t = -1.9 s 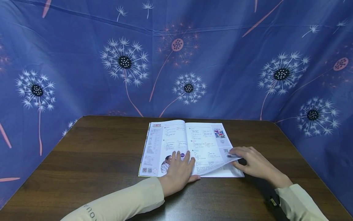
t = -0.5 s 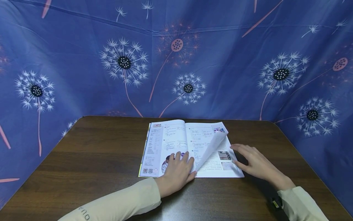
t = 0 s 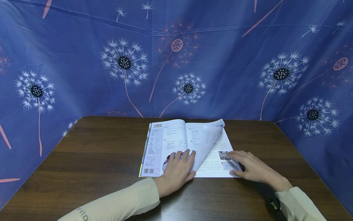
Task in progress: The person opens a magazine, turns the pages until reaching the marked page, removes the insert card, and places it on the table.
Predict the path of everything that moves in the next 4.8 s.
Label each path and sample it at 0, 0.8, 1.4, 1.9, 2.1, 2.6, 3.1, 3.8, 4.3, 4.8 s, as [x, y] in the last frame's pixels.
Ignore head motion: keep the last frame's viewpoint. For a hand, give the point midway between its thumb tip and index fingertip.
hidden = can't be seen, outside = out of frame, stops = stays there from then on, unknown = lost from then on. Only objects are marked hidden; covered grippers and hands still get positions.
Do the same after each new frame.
left hand: [199, 163] [198, 159] [200, 163] [200, 165] [201, 166] [198, 167] [198, 168] [199, 169] [198, 169] [197, 172]

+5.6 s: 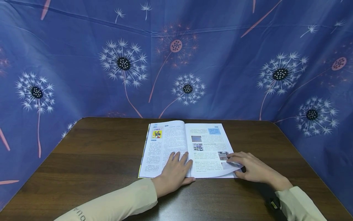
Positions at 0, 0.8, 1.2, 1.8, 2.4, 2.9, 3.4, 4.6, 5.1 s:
left hand: [196, 172] [198, 172] [198, 172] [197, 170] [197, 169] [197, 165] [198, 162] [201, 166] [201, 166]
right hand: [235, 169] [234, 163] [234, 161] [236, 158] [238, 151] [236, 154] [232, 164] [232, 170] [233, 172]

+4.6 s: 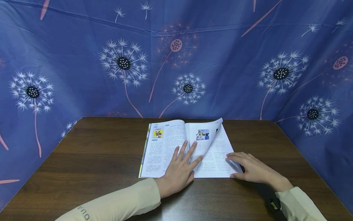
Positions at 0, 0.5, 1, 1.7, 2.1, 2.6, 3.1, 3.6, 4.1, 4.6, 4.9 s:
left hand: [202, 166] [202, 166] [200, 168] [202, 168] [201, 169] [199, 169] [198, 168] [199, 170] stops
right hand: [233, 170] [234, 172] [234, 172] [234, 172] [235, 170] [235, 170] [237, 169] [237, 168] [237, 165] [237, 161] [237, 160]

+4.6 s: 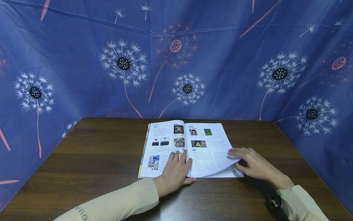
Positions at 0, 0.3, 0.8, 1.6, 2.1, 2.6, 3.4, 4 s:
left hand: [197, 171] [198, 171] [198, 171] [197, 169] [196, 168] [197, 165] [197, 159] [200, 163]
right hand: [236, 161] [236, 159] [235, 157] [238, 152] [239, 150] [234, 159] [232, 169] [232, 171]

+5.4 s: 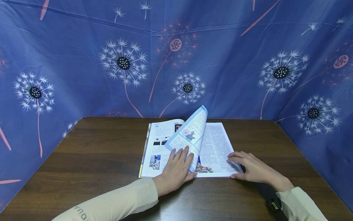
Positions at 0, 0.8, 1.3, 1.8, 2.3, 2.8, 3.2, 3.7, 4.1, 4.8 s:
right hand: [233, 172] [234, 172] [235, 172] [235, 172] [236, 169] [236, 168] [236, 164] [236, 161] [236, 159] [238, 153]

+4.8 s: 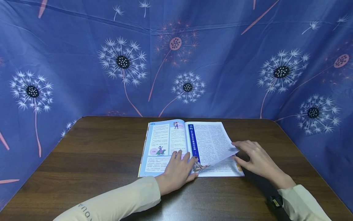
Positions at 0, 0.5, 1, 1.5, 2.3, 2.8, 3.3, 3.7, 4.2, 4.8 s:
left hand: [200, 168] [198, 166] [198, 162] [199, 160] [201, 162] [201, 164] [199, 165] [198, 165] [203, 167] [202, 168]
right hand: [238, 152] [238, 150] [234, 157] [233, 165] [232, 170] [232, 170] [232, 171] stops

